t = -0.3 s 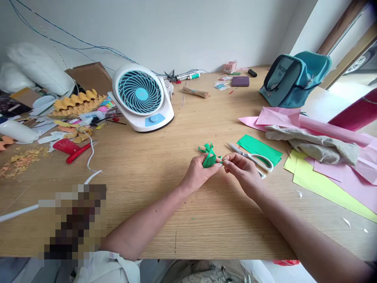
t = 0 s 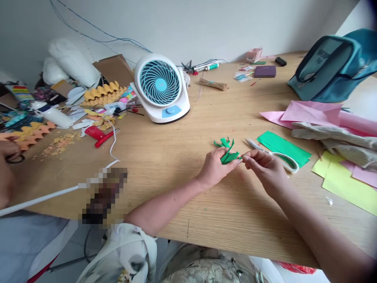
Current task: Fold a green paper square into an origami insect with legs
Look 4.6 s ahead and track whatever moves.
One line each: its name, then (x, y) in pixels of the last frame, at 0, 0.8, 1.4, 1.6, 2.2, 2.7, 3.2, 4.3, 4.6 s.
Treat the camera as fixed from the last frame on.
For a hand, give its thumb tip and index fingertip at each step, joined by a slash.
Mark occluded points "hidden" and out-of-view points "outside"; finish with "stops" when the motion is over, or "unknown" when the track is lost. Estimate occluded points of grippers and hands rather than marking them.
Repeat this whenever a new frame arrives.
green folded paper piece with long flap and legs: (229, 157) (230, 159) (230, 159) (231, 159) (240, 158) (235, 165) (240, 166) stops
left hand: (241, 161)/(237, 159) (244, 162)/(237, 160) (245, 163)/(237, 156) (246, 163)/(237, 151) (240, 162)/(244, 150) (235, 152)/(234, 152) (235, 153)/(232, 152) (233, 151)/(226, 153) (234, 156)/(232, 156)
right hand: (242, 158)/(243, 161) (246, 158)/(248, 162) (246, 157)/(249, 162) (243, 159)/(243, 158) (241, 160)/(246, 160) (235, 162)/(242, 162) (239, 157)/(243, 159) (239, 160)/(243, 157) (236, 160)/(243, 158)

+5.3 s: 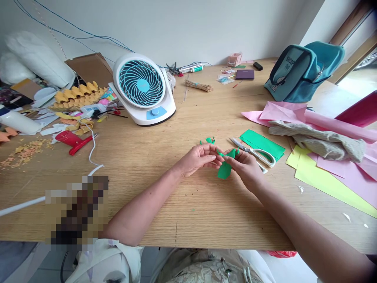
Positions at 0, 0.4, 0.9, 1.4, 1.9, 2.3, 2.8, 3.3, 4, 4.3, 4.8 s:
right hand: (221, 158)/(223, 158) (216, 164)/(218, 160) (217, 163)/(221, 163) (217, 164)/(221, 159) (217, 165)/(224, 158) (218, 162)/(222, 155) stops

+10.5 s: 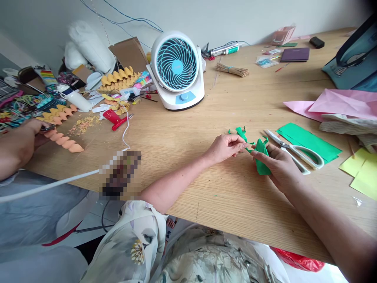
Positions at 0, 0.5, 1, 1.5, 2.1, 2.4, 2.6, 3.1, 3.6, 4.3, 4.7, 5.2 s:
small green folded paper piece with legs: (241, 133) (241, 133) (241, 133) (241, 133) (241, 133) (241, 133) (241, 133) (241, 133) (240, 133) (232, 121) (246, 133) (241, 133)
left hand: (252, 145)/(245, 149) (251, 148)/(245, 152) (247, 149)/(240, 156) (250, 146)/(243, 153) (252, 145)/(247, 149) (252, 146)/(247, 150) (253, 147)/(246, 150) (231, 128)/(231, 131) (244, 141)/(240, 127) (236, 128)/(233, 116) (245, 131)/(244, 127) (239, 132)/(239, 132)

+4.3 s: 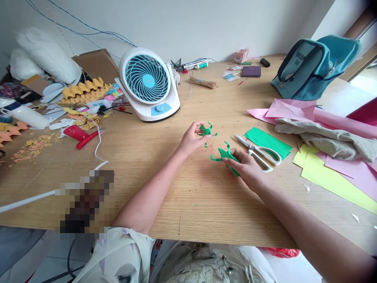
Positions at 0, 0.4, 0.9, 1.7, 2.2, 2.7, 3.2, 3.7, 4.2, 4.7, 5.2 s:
small green folded paper piece with legs: (205, 130) (218, 141) (215, 141) (219, 147) (218, 144) (219, 141) (220, 142) (221, 145) (218, 143) (217, 144) (215, 143)
left hand: (210, 137)/(206, 126) (216, 139)/(216, 136) (212, 141)/(212, 140) (216, 144)/(214, 142) (216, 141)/(218, 140) (220, 145)/(219, 140) (220, 143)/(219, 139) (223, 149)/(222, 143) (224, 150)/(221, 142) (222, 151)/(220, 142) (221, 151)/(219, 138)
right hand: (221, 158)/(225, 159) (222, 156)/(226, 159) (222, 158)/(226, 160) (225, 156)/(226, 155) (224, 158)/(226, 156) (223, 157)/(225, 156) (224, 157)/(224, 155) (223, 157)/(225, 153) (224, 156)/(226, 150) stops

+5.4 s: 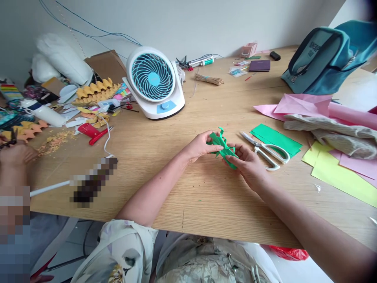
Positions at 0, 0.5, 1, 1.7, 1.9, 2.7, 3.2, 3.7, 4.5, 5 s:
green folded paper piece with long flap and legs: (230, 156) (228, 158) (228, 158) (224, 156) (222, 158) (220, 167) (219, 170) (219, 160) (222, 161) (226, 161)
small green folded paper piece with legs: (217, 140) (215, 140) (220, 139) (225, 135) (228, 140) (233, 149) (230, 153) (235, 148) stops
left hand: (225, 148)/(222, 137) (223, 150)/(220, 139) (225, 147)/(219, 130) (224, 145)/(223, 137) (225, 149)/(226, 140) (225, 164)/(234, 147) (225, 168)/(238, 148) (226, 165)/(233, 148) (234, 161)/(232, 155) (234, 156)/(231, 152)
right hand: (225, 155)/(227, 146) (223, 156)/(224, 151) (223, 157)/(225, 147) (223, 155)/(225, 141) (232, 145)/(230, 143) (233, 146)/(237, 152) (228, 153)/(230, 157) (233, 147)/(234, 151) (232, 148)/(236, 151) (241, 139)/(239, 134)

